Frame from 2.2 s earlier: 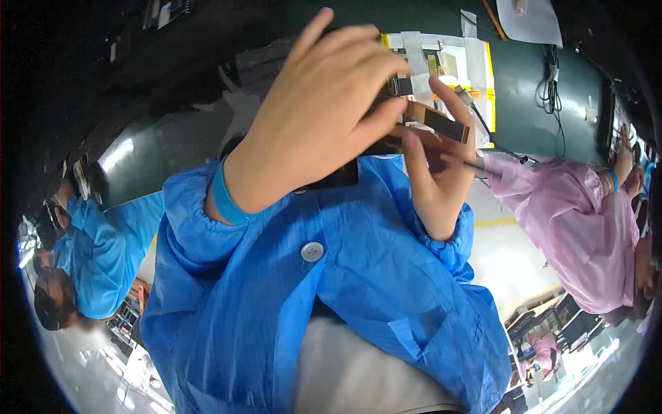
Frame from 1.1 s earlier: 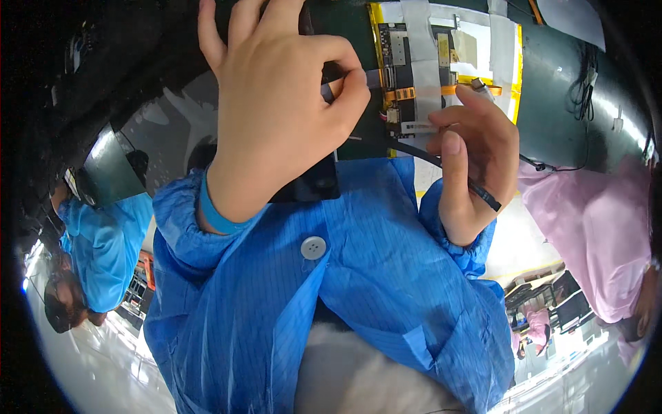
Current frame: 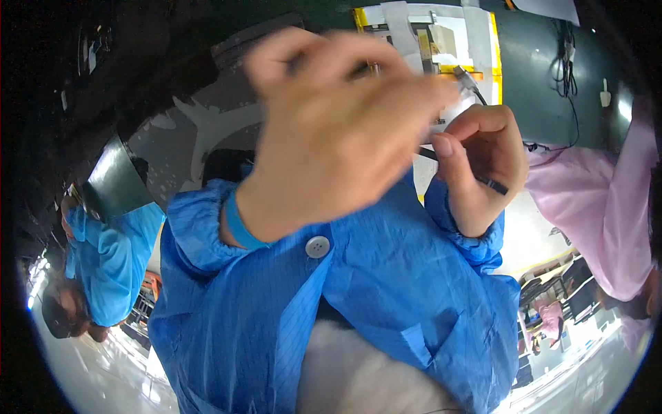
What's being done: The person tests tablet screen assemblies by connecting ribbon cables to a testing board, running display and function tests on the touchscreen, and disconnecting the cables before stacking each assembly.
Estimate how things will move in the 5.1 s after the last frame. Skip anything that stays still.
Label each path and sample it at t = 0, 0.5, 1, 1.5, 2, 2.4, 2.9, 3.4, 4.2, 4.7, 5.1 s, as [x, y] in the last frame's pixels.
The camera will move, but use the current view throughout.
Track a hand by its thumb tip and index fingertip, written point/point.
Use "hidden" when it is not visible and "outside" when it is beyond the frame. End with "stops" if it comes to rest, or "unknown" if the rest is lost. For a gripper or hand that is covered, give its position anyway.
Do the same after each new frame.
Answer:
tablet screen assembly: [228, 119] [228, 119] [228, 119] [228, 119] [228, 119] [240, 118] [244, 107] stops
narrow black ribbon cable: [429, 154] [418, 135] [411, 89] [400, 86] [357, 126] [349, 119] stops
left hand: [409, 109]/[435, 94] [374, 119]/[385, 114] [411, 90]/[415, 84] [408, 85]/[404, 76] [331, 177]/[291, 59] [224, 195]/[133, 145] [223, 196]/[126, 150] [202, 397]/outside outside [238, 411]/outside [196, 398]/[225, 397]
right hand: [428, 137]/[457, 128] [429, 130]/[427, 100] [445, 112]/[446, 94] [422, 119]/[414, 92] [436, 123]/[406, 88] [492, 76]/[502, 62] [474, 47]/[455, 24] [489, 45]/[461, 19] [495, 46]/[472, 19] [496, 46]/[476, 22] [489, 47]/[466, 20]

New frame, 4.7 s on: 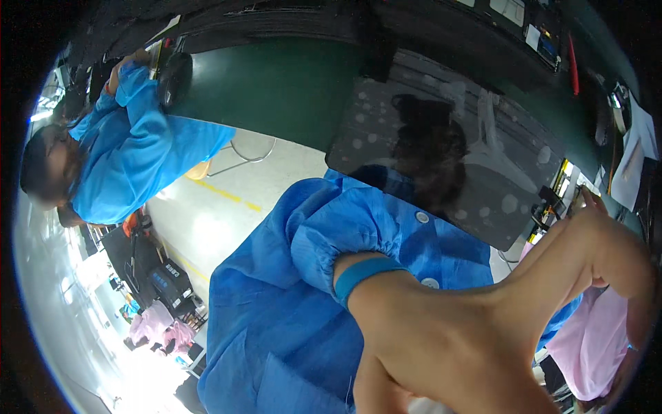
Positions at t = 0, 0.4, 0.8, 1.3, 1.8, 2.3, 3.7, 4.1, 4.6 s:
left hand: outside outside/[455, 408] [442, 236]/[465, 213] [454, 251]/[499, 172] [482, 279]/[515, 211] [468, 292]/[494, 197] [361, 60]/[377, 37] [379, 46]/[375, 35] [382, 51]/[388, 38]
right hand: [589, 211]/[587, 191] [586, 210]/[586, 189] [604, 295]/[627, 269] [555, 335]/[588, 294] [508, 304]/[543, 273] [511, 372]/[555, 344] outside [514, 266]/[534, 248] [553, 256]/[563, 244]

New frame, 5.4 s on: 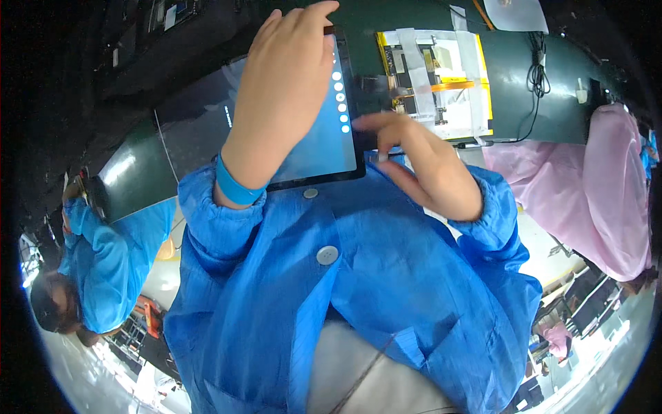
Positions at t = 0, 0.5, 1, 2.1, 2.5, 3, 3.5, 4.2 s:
black cable with silver USB plug: [381, 156] [373, 106] [374, 114] [404, 107] [404, 107] [389, 109] [363, 130] [399, 152]
left hand: [327, 43]/[335, 15] [185, 115]/[175, 82] [154, 146]/[154, 122] [158, 171]/[136, 153] [160, 177]/[137, 166] [367, 123]/[331, 28] [355, 128]/[342, 40] [256, 169]/[184, 95]
right hand: [385, 166]/[390, 150] [390, 126]/[395, 112] [399, 127]/[401, 115] outside outside [405, 127]/[406, 113] [381, 138]/[393, 128] [402, 174]/[403, 170]

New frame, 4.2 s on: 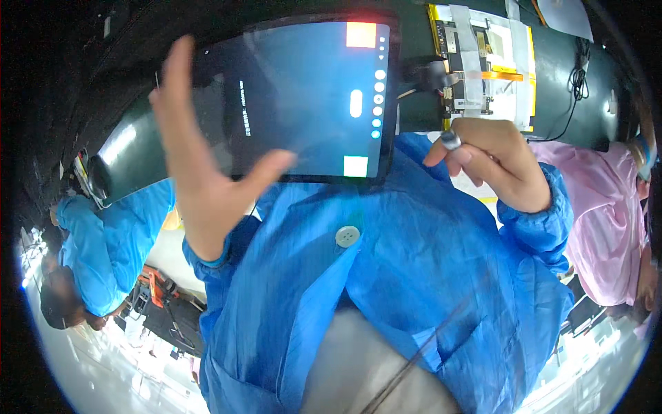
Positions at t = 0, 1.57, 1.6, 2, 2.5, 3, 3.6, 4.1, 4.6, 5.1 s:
black cable with silver USB plug: [450, 141] [417, 109] [417, 109] [417, 109] [417, 109] [417, 109] [410, 107] [413, 105] [512, 114] hidden
left hand: [279, 146]/[190, 57] [151, 193]/[122, 141] [151, 191]/[122, 140] [196, 166]/[131, 130] [137, 320]/[64, 248] [138, 344]/[75, 299] [380, 115]/outside [396, 102]/[387, 7] [428, 125]/outside [212, 168]/[155, 148]

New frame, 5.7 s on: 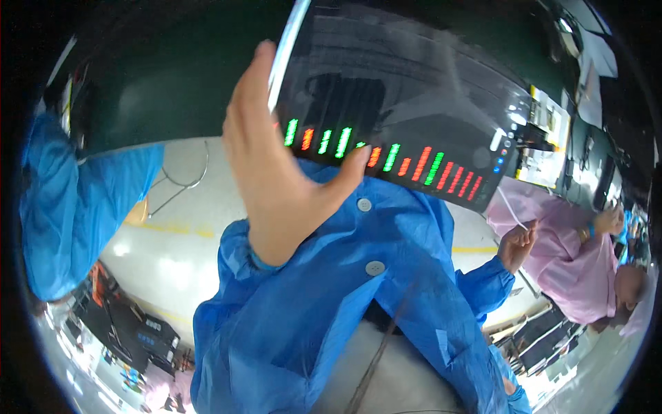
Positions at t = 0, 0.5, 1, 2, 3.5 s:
white charging cable: [522, 227] [543, 189] [497, 158] [544, 166] [496, 158]
left hand: [342, 139]/[276, 49] [267, 38]/[260, 0] [351, 29]/outside [344, 196]/[376, 162] [284, 70]/[261, 3]
right hand: [535, 231]/[536, 223] [534, 191]/[539, 191] [506, 172]/[517, 167] [535, 170]/[543, 158] [506, 177]/[511, 165]

